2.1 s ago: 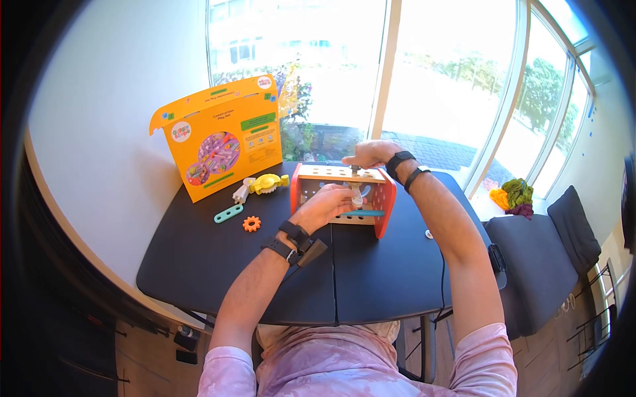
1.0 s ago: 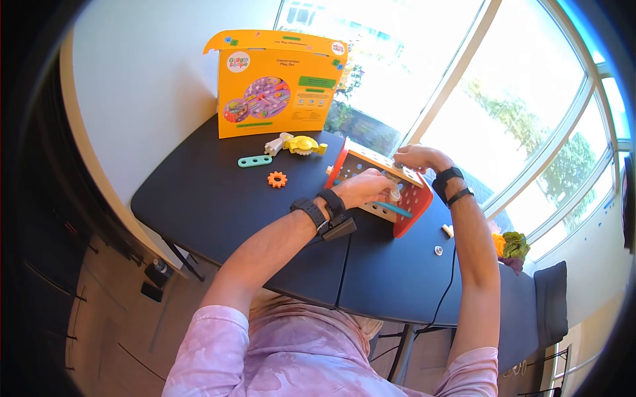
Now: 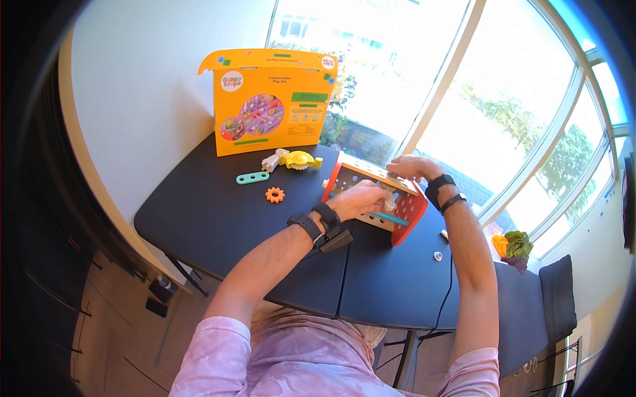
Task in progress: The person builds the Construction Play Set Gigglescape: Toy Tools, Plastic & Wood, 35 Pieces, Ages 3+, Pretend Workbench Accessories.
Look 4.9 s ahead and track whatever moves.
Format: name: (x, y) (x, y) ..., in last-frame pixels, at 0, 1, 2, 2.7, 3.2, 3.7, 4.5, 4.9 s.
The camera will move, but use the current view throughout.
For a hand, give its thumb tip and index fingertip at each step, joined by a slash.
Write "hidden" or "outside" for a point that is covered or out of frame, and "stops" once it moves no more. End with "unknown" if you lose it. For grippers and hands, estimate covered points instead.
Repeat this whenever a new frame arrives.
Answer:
gray toy wrench: (390, 200) (389, 200) (391, 212) (413, 232) (461, 216) (450, 246) stops
dark gray toy bolt: (393, 175) (391, 175) (396, 174) (396, 174) (396, 174) (396, 174) (401, 180) (381, 221)
left hand: (392, 194)/(394, 198) (391, 195)/(393, 200) (390, 219)/(394, 220) (408, 247)/(419, 237) (365, 243)/(369, 236) (328, 176)/(330, 176) (333, 185)/(335, 178) (317, 219)/(320, 200)
right hand: (386, 166)/(400, 180) (388, 169)/(397, 177) (423, 183)/(422, 194) (411, 256)/(405, 244) (463, 234)/(460, 230) (449, 241)/(454, 240) (425, 220)/(413, 216) (400, 244)/(402, 232)

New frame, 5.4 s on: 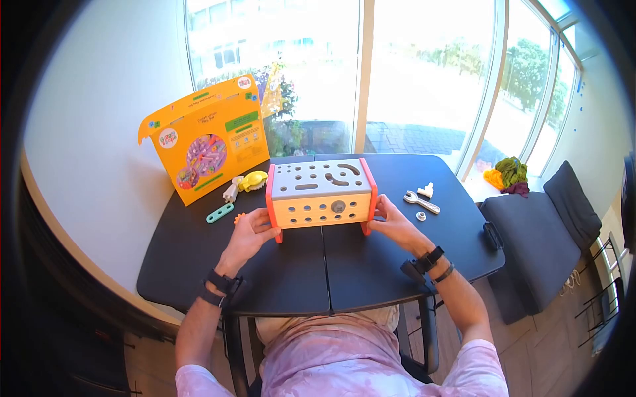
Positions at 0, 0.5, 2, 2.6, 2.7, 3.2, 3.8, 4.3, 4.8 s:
orange toy gear: (238, 219) (238, 219) (243, 221) (271, 222) (281, 218) (303, 212) stops
cream wooden peg: (424, 193) (424, 193) (424, 193) (427, 198) (427, 193) (366, 205) (315, 223) (308, 219) (307, 216)
left hand: (279, 230)/(277, 211) (280, 230)/(276, 212) (244, 226)/(239, 215) (262, 223)/(263, 216) (272, 215)/(275, 207) (292, 213)/(294, 206) (301, 213)/(302, 205) (289, 203)/(286, 195) (276, 186)/(281, 177)
right hand: (368, 224)/(366, 205) (368, 222)/(365, 205) (435, 203)/(430, 194) (431, 196)/(431, 195) (434, 195)/(433, 193) (378, 215)/(375, 204) (316, 227)/(315, 218) (310, 225)/(317, 221) (313, 220)/(317, 219)

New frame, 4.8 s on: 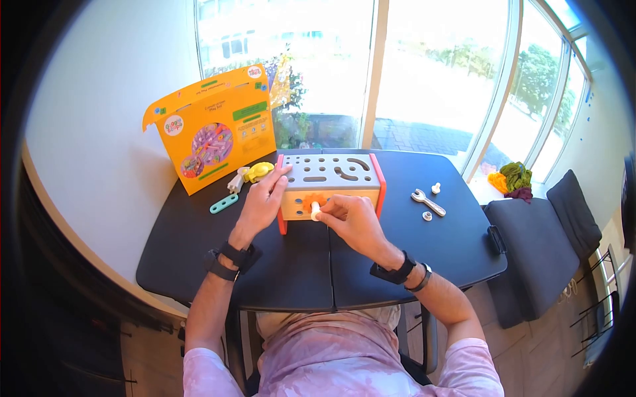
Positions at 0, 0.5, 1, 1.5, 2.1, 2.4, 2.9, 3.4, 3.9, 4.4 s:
white toy bolt: (436, 188) (436, 188) (436, 188) (436, 188) (436, 188) (435, 189) (433, 174) (370, 167) (373, 173) (370, 173)
left hand: (285, 179)/(289, 169) (284, 178)/(290, 170) (283, 178)/(290, 171) (283, 179)/(290, 170) (284, 179)/(289, 171) (285, 180)/(289, 171) (294, 189)/(288, 170) stops
right hand: (321, 215)/(325, 214) (317, 209)/(323, 208) (319, 236)/(336, 236) (357, 239)/(372, 244) (432, 197)/(435, 196) (440, 190)/(432, 181) (435, 174)/(434, 173) (372, 170)/(369, 160) (369, 175)/(375, 173) (371, 170)/(375, 173)

